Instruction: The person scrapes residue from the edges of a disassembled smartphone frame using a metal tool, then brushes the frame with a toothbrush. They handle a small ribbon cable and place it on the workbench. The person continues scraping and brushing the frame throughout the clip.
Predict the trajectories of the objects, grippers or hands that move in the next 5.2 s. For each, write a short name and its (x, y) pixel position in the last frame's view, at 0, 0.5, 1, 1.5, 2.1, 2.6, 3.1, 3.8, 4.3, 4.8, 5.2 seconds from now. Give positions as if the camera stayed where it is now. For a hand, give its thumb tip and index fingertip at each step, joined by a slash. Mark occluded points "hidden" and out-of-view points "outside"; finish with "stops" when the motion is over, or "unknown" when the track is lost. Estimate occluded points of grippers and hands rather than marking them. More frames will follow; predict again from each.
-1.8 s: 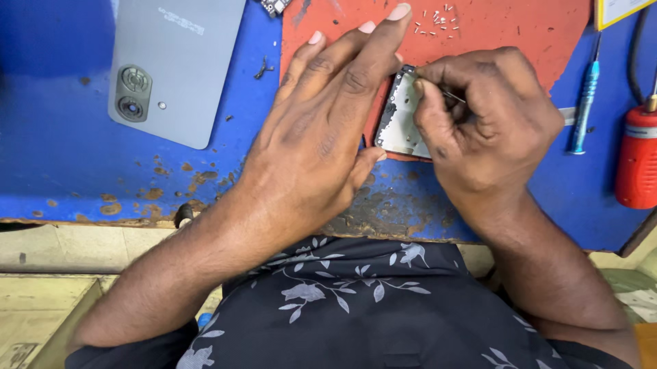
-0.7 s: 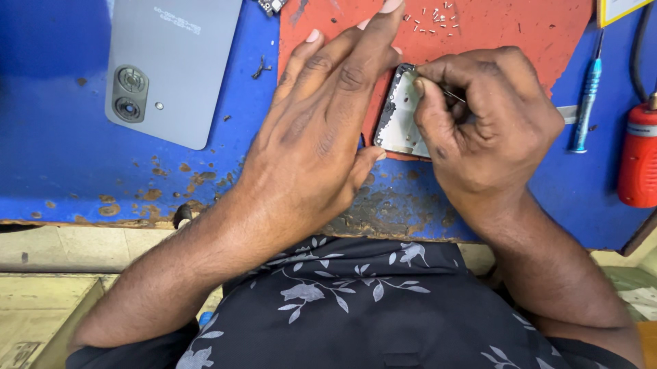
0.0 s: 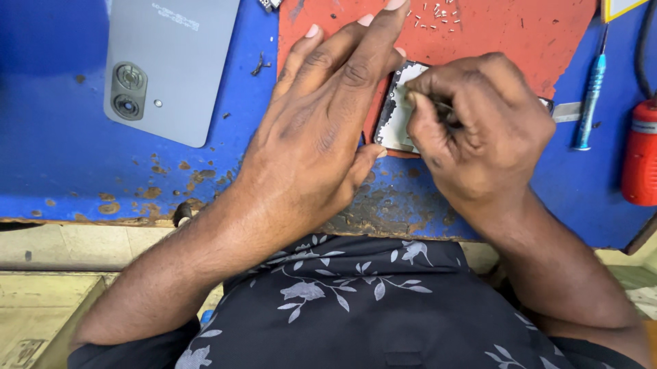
smartphone frame with silver plate: (402, 117) (405, 117) (452, 102) (448, 104) (414, 133) (420, 138) (422, 137) (424, 135) (430, 93) (441, 94) (450, 98)
metal scalpel blade: (437, 103) (437, 101) (429, 114) (428, 118) (410, 98) (394, 82) (397, 84) (400, 83) (394, 111) (397, 119) (393, 137)
left hand: (378, 149)/(382, 19) (379, 147)/(392, 15) (378, 145)/(394, 8) (373, 158)/(365, 109) (371, 160)/(375, 74) (366, 156)/(378, 77) (367, 153)/(378, 79) (366, 157)/(378, 81) (372, 158)/(387, 53) (374, 153)/(392, 61) (377, 155)/(397, 63)
right hand: (422, 91)/(428, 90) (422, 95)/(428, 89) (415, 103)/(418, 100) (407, 107)/(416, 107) (424, 95)/(412, 89) (404, 108)/(394, 96) (414, 114)/(401, 105) (417, 104)/(402, 98) (417, 120)/(412, 105) (416, 122)/(412, 116) (403, 136)/(407, 127)

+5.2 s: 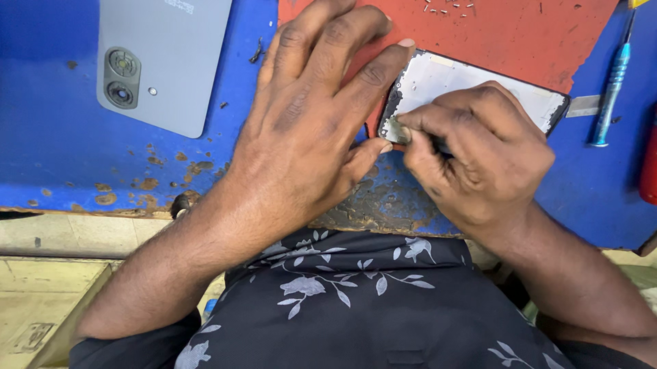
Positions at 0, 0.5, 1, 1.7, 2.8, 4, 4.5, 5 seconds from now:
smartphone frame with silver plate: (462, 84) (466, 83) (472, 88) (454, 111) (527, 126) (527, 134) (510, 133) (476, 128)
metal scalpel blade: (400, 127) (401, 126) (395, 138) hidden (587, 54) (542, 109) (509, 150) (500, 146)
left hand: (383, 146)/(405, 47) (384, 146)/(402, 45) (385, 148)/(405, 45) (383, 162)/(415, 28) (577, 55)/outside (574, 66)/outside (580, 49)/(558, 34) (549, 31)/(532, 33)
right hand: (411, 126)/(416, 117) (410, 123)/(415, 113) (400, 133)/(407, 128) (539, 101)/(542, 94) (572, 59)/(577, 50) (530, 98)/(543, 95) (493, 142)/(511, 136) (517, 84)/(533, 79)

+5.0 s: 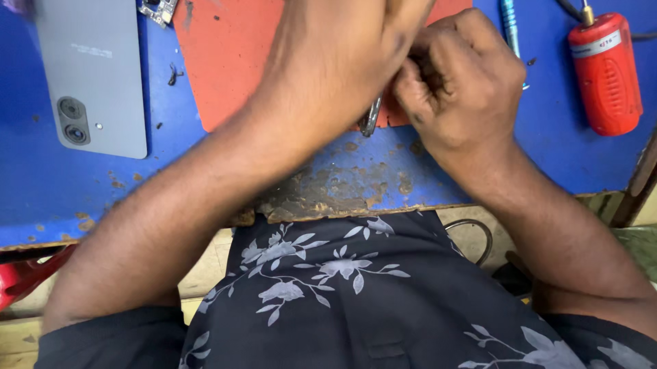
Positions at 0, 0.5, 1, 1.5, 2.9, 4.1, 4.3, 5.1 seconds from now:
smartphone frame with silver plate: (374, 108) (371, 119) (369, 117) (380, 108) (369, 146) (356, 134) (379, 112) (373, 91)
metal scalpel blade: (408, 120) (403, 119) (397, 128) (449, 104) (412, 87) (439, 109) (472, 57) (420, 52)
left hand: (401, 4)/(390, 10) (407, 7)/(373, 36) (396, 11)/(364, 42) outside/(394, 7) (393, 191)/(357, 67) (388, 175)/(359, 51) (361, 128)/(384, 67) (361, 181)/(368, 175)
right hand: (408, 60)/(417, 51) (390, 114)/(398, 109) (386, 126)/(392, 117) (448, 101)/(450, 103) (399, 87)/(408, 80) (429, 110)/(434, 106) (475, 64)/(472, 56) (412, 51)/(414, 46)

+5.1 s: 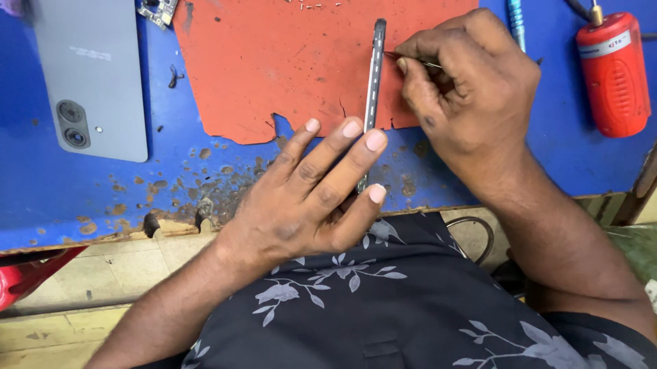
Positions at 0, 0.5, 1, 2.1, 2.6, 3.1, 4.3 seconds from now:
smartphone frame with silver plate: (373, 100) (374, 95) (373, 69) (341, 121) (45, 239) (90, 215) (128, 128)
metal scalpel blade: (419, 62) (412, 90) (409, 116) (421, 123) (430, 112) stops
purple toothbrush: (11, 6) (11, 6) (11, 6) (11, 6) (11, 6) hidden (199, 121)
left hand: (363, 189)/(368, 185) (370, 188)/(382, 177) (364, 163)/(376, 154) (368, 200)/(314, 136) outside/(1, 126) outside/(12, 87) outside/(68, 44)
right hand: (411, 60)/(413, 55) (400, 84)/(406, 82) (392, 109)/(401, 100) (427, 128)/(435, 123) unknown

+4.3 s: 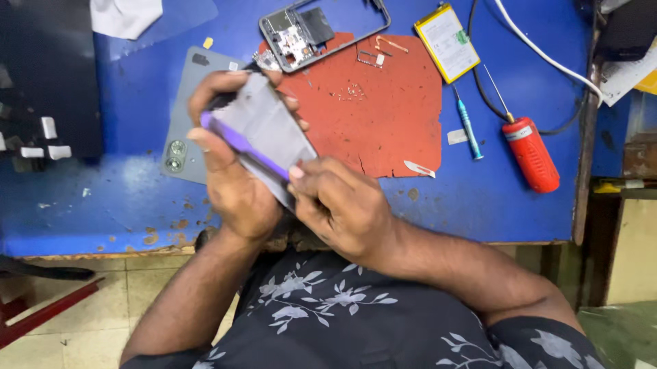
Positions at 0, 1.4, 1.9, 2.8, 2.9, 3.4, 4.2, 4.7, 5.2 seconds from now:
smartphone frame with silver plate: (269, 133) (239, 129) (251, 122) (186, 133) (187, 141) (215, 133) (216, 143) (214, 120) (228, 133)
purple toothbrush: (262, 158) (282, 172) (263, 140) (323, 183) (353, 148) (339, 169) (350, 129) (341, 167) (304, 112)
left hand: (193, 139)/(247, 90) (150, 99)/(225, 74) (153, 90)/(219, 74) (112, 98)/(139, 79) (109, 107)/(162, 86) (165, 117)/(110, 80) (155, 129)/(150, 85) (160, 113)/(119, 82) (169, 117)/(104, 88)
right hand: (296, 181)/(305, 176) (306, 199)/(309, 195) (315, 192)/(315, 183) (353, 200)/(356, 198) (361, 168)/(370, 170) (354, 180)/(363, 182) (351, 157)/(352, 126) (356, 180)/(361, 178) (328, 151)/(336, 152)

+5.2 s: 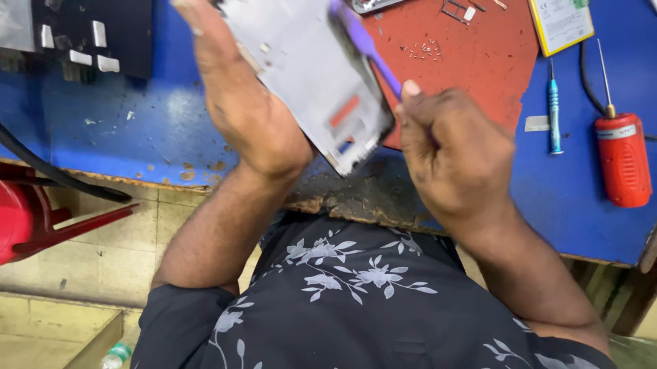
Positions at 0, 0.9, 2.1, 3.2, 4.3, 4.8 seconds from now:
smartphone frame with silver plate: (306, 74) (269, 75) (352, 123) (368, 167) (374, 171) (377, 169)
purple toothbrush: (382, 68) (414, 141) (426, 114) (461, 127) (459, 131) (468, 134)
left hand: (247, 41)/outside (231, 38)/outside (268, 73)/(360, 17) (346, 69)/(435, 97) (367, 79)/(445, 98) (367, 77)/(446, 96)
right hand: (408, 116)/(419, 118) (423, 164)/(429, 171) (428, 150)/(439, 146) (483, 141)/(504, 135) stops

